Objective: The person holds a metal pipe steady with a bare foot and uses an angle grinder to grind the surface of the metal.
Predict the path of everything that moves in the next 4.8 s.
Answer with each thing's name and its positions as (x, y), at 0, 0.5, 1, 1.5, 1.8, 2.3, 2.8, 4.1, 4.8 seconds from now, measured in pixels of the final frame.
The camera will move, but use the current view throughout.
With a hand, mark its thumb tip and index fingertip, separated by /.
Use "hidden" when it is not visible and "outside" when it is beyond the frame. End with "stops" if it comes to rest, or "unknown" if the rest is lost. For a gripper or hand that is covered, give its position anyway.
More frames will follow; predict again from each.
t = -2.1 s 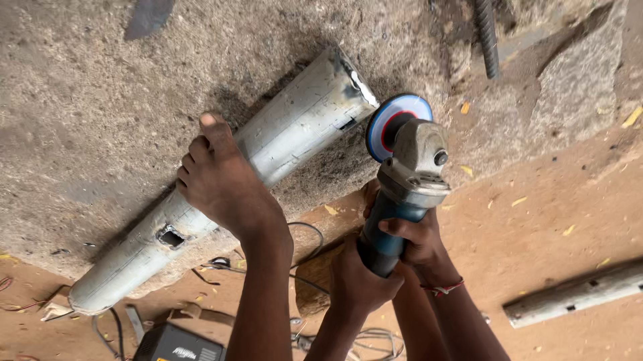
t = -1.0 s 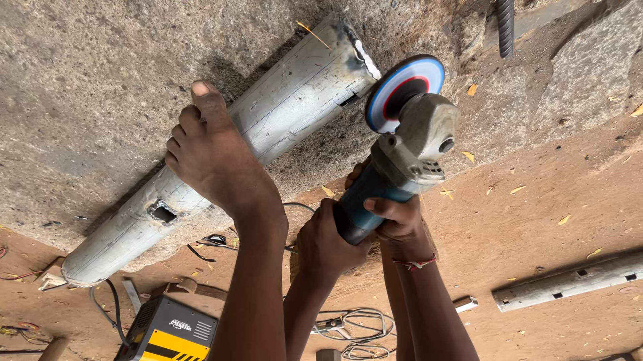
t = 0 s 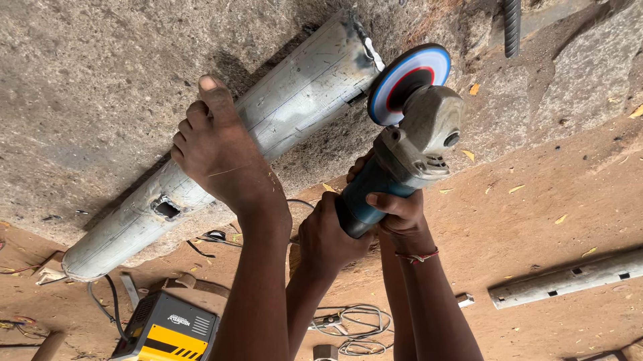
blue and grey angle grinder: (405, 155) (407, 155) (393, 158) (397, 158) (412, 163) (417, 140) (406, 136) (386, 135) (385, 124)
left hand: (368, 229)/(341, 205) (361, 226)/(336, 197) (271, 145)/(259, 149) (214, 92)/(213, 102) (220, 96)/(203, 100) (228, 99)/(212, 92) (216, 87)/(202, 85) (225, 94)/(205, 100) (220, 93)/(195, 84)
right hand: (373, 202)/(370, 153) (381, 192)/(375, 148) (364, 206)/(360, 156) (369, 196)/(364, 153) (387, 211)/(383, 164) (381, 197)/(385, 148) (373, 194)/(375, 138) (341, 195)/(341, 116) (345, 194)/(339, 166)

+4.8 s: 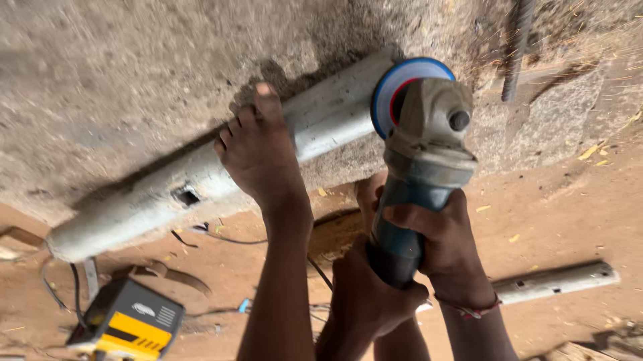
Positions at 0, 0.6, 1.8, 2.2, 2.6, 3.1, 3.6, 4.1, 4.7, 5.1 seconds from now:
blue and grey angle grinder: (424, 168) (420, 158) (440, 177) (431, 175) (434, 173) (426, 178) (457, 166) (453, 166) (454, 147) (439, 140)
left hand: (269, 105)/(253, 95) (276, 107)/(262, 103) (274, 104)/(250, 93) (286, 105)/(255, 90) (293, 103)/(255, 88) (266, 98)/(256, 96) (275, 103)/(253, 90) (271, 100)/(255, 95) (271, 92)/(257, 101) (272, 106)/(266, 103)
right hand: (395, 219)/(383, 194) (395, 201)/(391, 186) (418, 222)/(412, 178) (407, 219)/(401, 174) (410, 224)/(399, 185) (407, 223)/(396, 179) (431, 212)/(423, 169) (427, 201)/(419, 176) (428, 181)/(419, 166) (421, 182)/(415, 171)

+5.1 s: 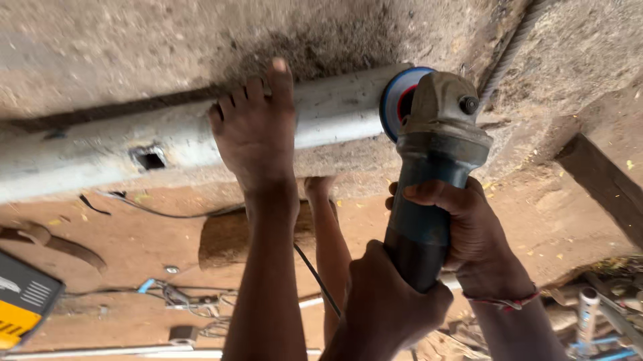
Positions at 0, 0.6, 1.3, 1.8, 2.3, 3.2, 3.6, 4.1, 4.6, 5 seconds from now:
blue and grey angle grinder: (437, 162) (445, 179) (442, 182) (432, 188) (438, 178) (434, 182) (431, 191) (431, 191) (415, 174) (415, 191)
left hand: (272, 84)/(266, 79) (277, 72)/(265, 75) (269, 74)/(255, 74) (259, 67)/(250, 54) (251, 58)/(245, 48) (259, 75)/(248, 73) (261, 64)/(250, 54) (256, 59)/(253, 48) (252, 58)/(245, 50) (260, 55)/(250, 50)
right hand: (416, 198)/(403, 186) (427, 206)/(413, 183) (429, 214)/(414, 186) (416, 221)/(403, 193) (419, 211)/(406, 185) (415, 211)/(402, 196) (411, 223)/(402, 186) (405, 230)/(397, 195) (391, 219)/(386, 176) (393, 232)/(387, 195)

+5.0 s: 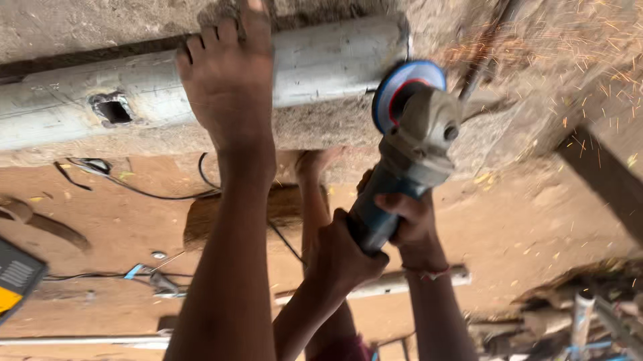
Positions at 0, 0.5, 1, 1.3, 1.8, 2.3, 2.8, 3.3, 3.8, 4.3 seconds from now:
blue and grey angle grinder: (410, 160) (416, 158) (417, 168) (418, 164) (418, 159) (428, 156) (431, 126) (415, 136) (414, 160) (422, 187)
left hand: (246, 32)/(235, 26) (246, 57)/(235, 45) (246, 46)/(236, 36) (233, 43)/(231, 30) (234, 41)/(232, 30) (249, 34)/(239, 17) (263, 19)/(247, 6) (258, 9)/(245, 11) (253, 18)/(238, 31) (249, 32)/(227, 14)
right hand: (390, 203)/(385, 168) (396, 198)/(386, 163) (389, 208)/(387, 168) (388, 203)/(386, 164) (386, 199)/(382, 156) (394, 193)/(393, 150) (400, 168)/(396, 138) (387, 177)/(386, 139) (384, 196)/(382, 161) (387, 221)/(391, 180)

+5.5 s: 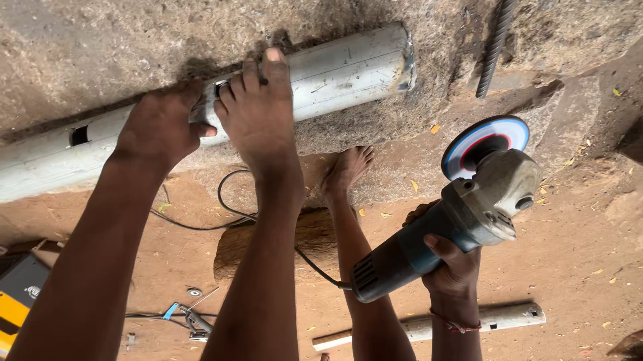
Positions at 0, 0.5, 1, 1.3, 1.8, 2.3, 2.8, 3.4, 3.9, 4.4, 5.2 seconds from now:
blue and grey angle grinder: (462, 216) (440, 201) (427, 188) (427, 175) (438, 164) (426, 165) (428, 165) (451, 163) (446, 137) (428, 175) (425, 173)
galvanized metal pipe with square holes: (191, 120) (179, 144) (180, 135) stops
left hand: (208, 140)/(194, 87) (205, 157)/(191, 109) (272, 76)/(252, 80) (277, 78)/(262, 68) (273, 79)/(260, 72) (270, 57)/(254, 47) (273, 73)/(261, 66) (278, 77)/(264, 81) (278, 67)/(265, 78) (269, 57)/(257, 66) (267, 69)/(253, 60)
right hand: (427, 241)/(439, 199) (414, 231)/(421, 186) (396, 218)/(406, 178) (400, 207)/(404, 175) (409, 214)/(402, 186) (399, 197)/(397, 162) (408, 192)/(401, 175) (443, 191)/(428, 177) (439, 192)/(427, 169) (422, 214)/(413, 176) (407, 220)/(397, 187)

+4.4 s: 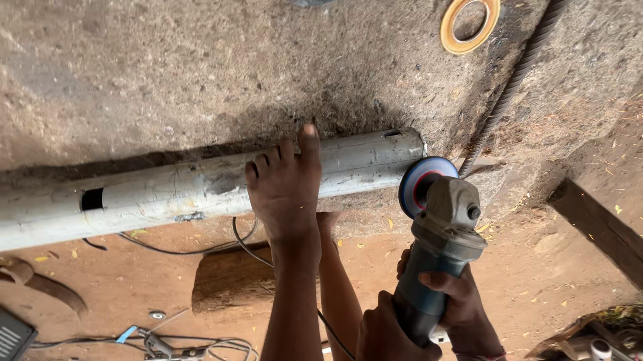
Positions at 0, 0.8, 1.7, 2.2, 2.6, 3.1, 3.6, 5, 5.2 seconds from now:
blue and grey angle grinder: (440, 246) (432, 237) (421, 238) (429, 240) (414, 235) (404, 233) (406, 253) (416, 222) (418, 222)
left hand: (311, 124)/(296, 126) (305, 130)/(293, 122) (300, 138)/(292, 134) (298, 138)/(286, 130) (301, 144)/(286, 128) (300, 137)/(286, 135) (299, 125)/(291, 119) (302, 114)/(291, 112) (304, 123)/(292, 119)
right hand: (429, 274)/(417, 233) (410, 272)/(399, 238) (395, 273)/(387, 233) (403, 275)/(401, 231) (383, 268)/(382, 228) (376, 266)/(377, 226) (376, 289)/(375, 250) (393, 253)/(389, 218) (395, 256)/(387, 234)

